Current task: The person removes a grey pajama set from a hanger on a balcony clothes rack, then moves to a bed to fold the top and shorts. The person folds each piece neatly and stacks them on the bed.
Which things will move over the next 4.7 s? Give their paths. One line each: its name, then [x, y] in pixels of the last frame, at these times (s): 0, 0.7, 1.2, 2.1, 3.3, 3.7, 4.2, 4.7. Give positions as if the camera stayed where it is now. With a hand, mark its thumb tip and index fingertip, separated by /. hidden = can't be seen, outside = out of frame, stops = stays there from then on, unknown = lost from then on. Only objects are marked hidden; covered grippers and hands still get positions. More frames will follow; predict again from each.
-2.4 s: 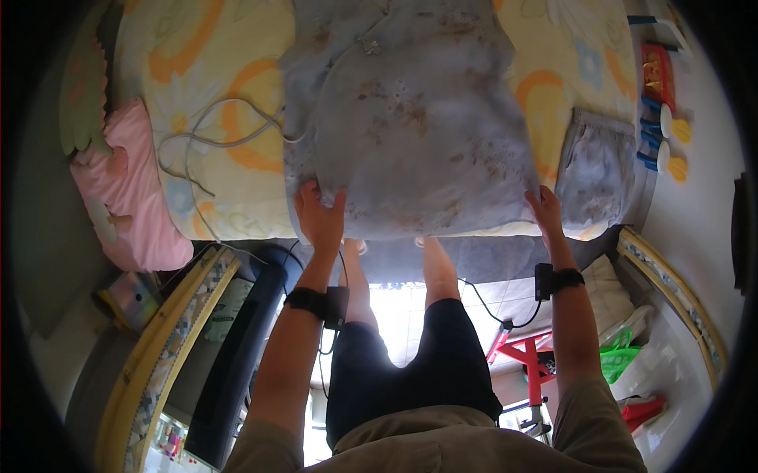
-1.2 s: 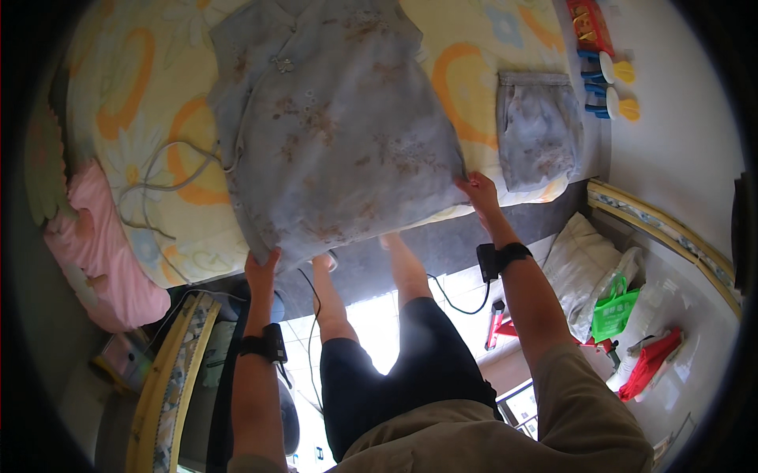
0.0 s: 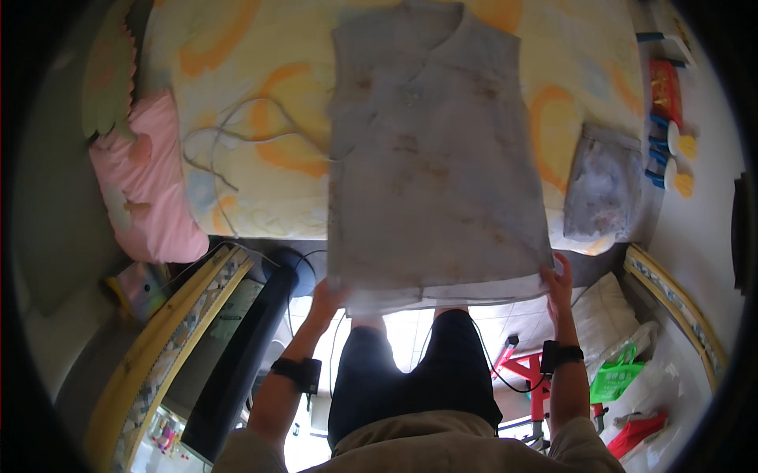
grey sleeveless pajama top: [429, 154] [446, 142] [443, 142] [442, 141] [425, 138] [430, 148] [434, 162] [429, 79]
left hand: [352, 286]/[350, 276] [222, 160]/[200, 162] [184, 201]/[188, 201] [573, 256]/[580, 235] [353, 241]/[335, 229] [356, 245]/[349, 240] [328, 252]/[321, 226] [278, 58]/[285, 66]
right hand: [543, 269]/[553, 253] [535, 246]/[535, 238] [541, 253]/[549, 243] [500, 278]/[498, 272] [515, 239]/[529, 227] [521, 245]/[525, 235] [564, 235]/[565, 215] [572, 66]/[566, 66]

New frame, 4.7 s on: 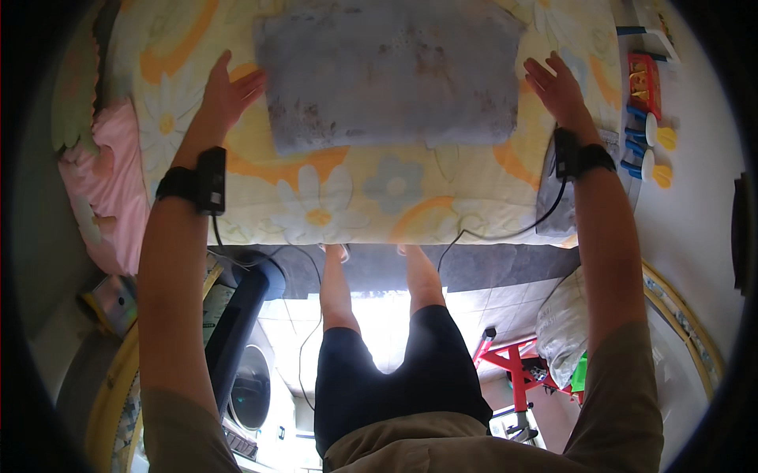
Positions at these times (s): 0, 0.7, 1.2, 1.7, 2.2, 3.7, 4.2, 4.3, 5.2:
grey sleeveless pajama top: [391, 73] [386, 72] [396, 133] [376, 133] [332, 135] [341, 57] [357, 160] [356, 160] [373, 147]
left hand: [232, 59]/[242, 66] [289, 124]/[289, 131] [310, 206]/[313, 203] [319, 210]/[321, 201] [299, 195]/[318, 192] [286, 143]/[274, 115] [311, 195]/[274, 179] [318, 196]/[273, 177] [377, 192]/[371, 156]
right hand: [545, 58]/[539, 57] [493, 119]/[491, 128] [508, 181]/[501, 172] [440, 166]/[450, 145] [359, 206]/[365, 191] [439, 91]/[431, 79] [416, 149]/[435, 154] [413, 148]/[433, 147] [415, 166]/[412, 157]

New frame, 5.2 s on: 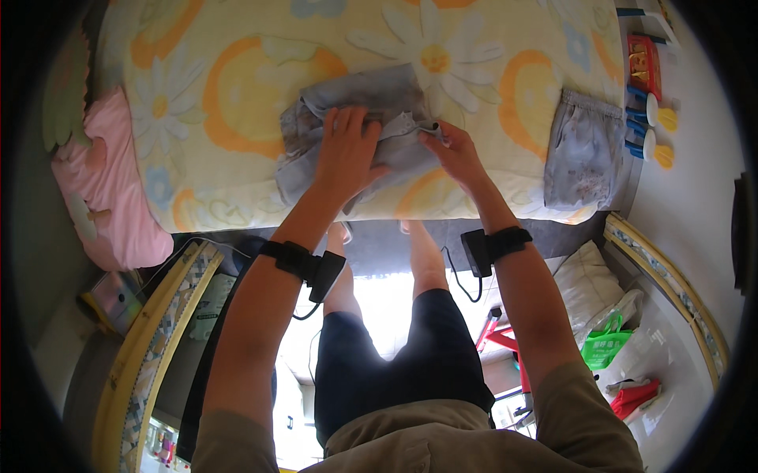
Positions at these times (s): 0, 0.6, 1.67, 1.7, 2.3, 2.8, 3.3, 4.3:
grey sleeveless pajama top: [377, 118] [372, 120] [447, 75] stops
grey pajama shorts: [584, 151] [584, 151] [584, 151] [584, 151] [571, 150] [592, 174] [585, 258] [297, 397]
left hand: [382, 164]/[375, 126] [360, 100]/[349, 59] [356, 222]/[344, 185] [360, 224]/[349, 186] [521, 150]/[517, 131] [578, 162]/[581, 147] [451, 354]/[472, 317] [298, 395]/[324, 377]
right hand: [421, 136]/[417, 127] [398, 103]/[402, 92] [458, 159]/[480, 138] [483, 164]/[503, 148] [601, 130]/[604, 114] [594, 137]/[585, 117] [603, 299]/[613, 276] [439, 390]/[436, 370]

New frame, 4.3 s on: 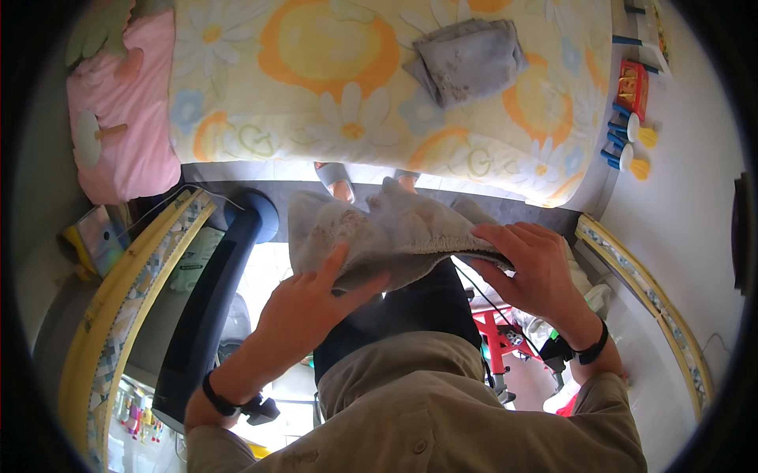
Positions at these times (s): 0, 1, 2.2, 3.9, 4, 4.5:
grey pajama shorts: [385, 234] [385, 216] [312, 135] [308, 137] [310, 156] [307, 220]
left hand: [328, 298]/[364, 271] [332, 305]/[390, 291] [295, 192]/[283, 172] [271, 249]/[264, 211] [273, 285]/[252, 231] [276, 330]/[247, 281]
right hand: [479, 265]/[482, 236] [493, 249]/[473, 227] [428, 218]/[400, 184] [374, 202]/[364, 175] [406, 140]/[412, 87] [379, 191]/[382, 131]

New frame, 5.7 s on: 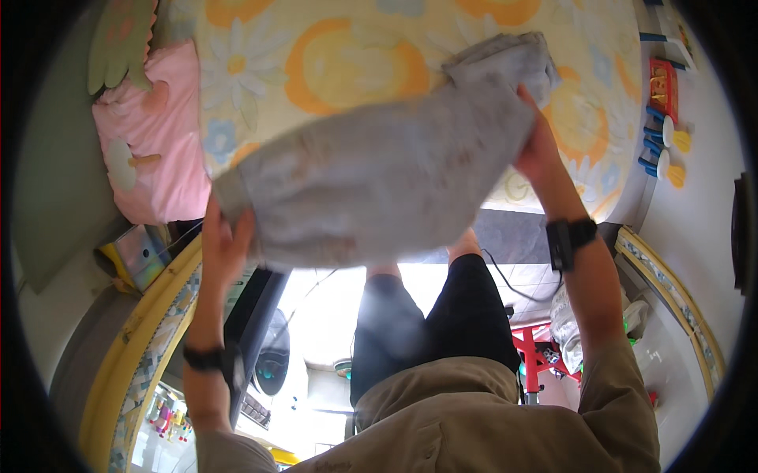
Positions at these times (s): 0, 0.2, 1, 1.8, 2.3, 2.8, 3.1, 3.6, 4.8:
grey sleeveless pajama top: [503, 59] [503, 59] [503, 59] [569, 92] [559, 102] [537, 117] [516, 116] [504, 121] [527, 125]
grey pajama shorts: [373, 183] [331, 113] [325, 101] stops
left hand: [249, 216]/[234, 183] [256, 150]/[248, 124] [320, 152]/[315, 138] [528, 189]/[529, 173] [542, 156]/[540, 139] [434, 216]/[427, 203] [407, 146]/[384, 137] [416, 122]/[397, 100] [427, 115]/[423, 117]
right hand: [515, 96]/[494, 93] [475, 75]/[467, 72] [496, 121]/[503, 119] [553, 107]/[534, 111] [548, 152]/[543, 148] [543, 127]/[549, 118] [535, 80]/[553, 60] [504, 75]/[497, 59] [534, 74]/[534, 64]

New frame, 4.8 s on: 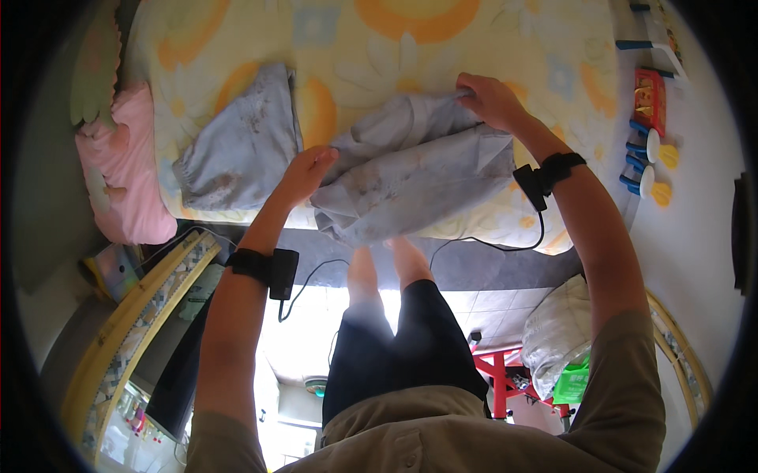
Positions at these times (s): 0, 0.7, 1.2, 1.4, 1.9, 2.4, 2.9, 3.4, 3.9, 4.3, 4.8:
grey sleeveless pajama top: [412, 166] [397, 74] [394, 75] [394, 78] [407, 73] [407, 136] [406, 111] [402, 108] [405, 123] [406, 112] [400, 89]
left hand: [333, 156]/[336, 155] [330, 104]/[306, 59] [301, 64]/[289, 29] [303, 52]/[292, 25] [302, 185]/[304, 175] [328, 250]/[336, 239] [317, 146]/[313, 122] [317, 200]/[323, 175] [317, 235]/[326, 216] [297, 203]/[302, 204] [323, 79]/[314, 47]
right hand: [459, 97]/[461, 85] [497, 88]/[527, 70] [492, 63]/[499, 31] [490, 43]/[492, 28] [547, 139]/[542, 136] [531, 217]/[520, 204] [521, 163]/[527, 165] [491, 191]/[491, 170] [512, 206]/[508, 198] [540, 164]/[535, 161] [498, 60]/[503, 41]

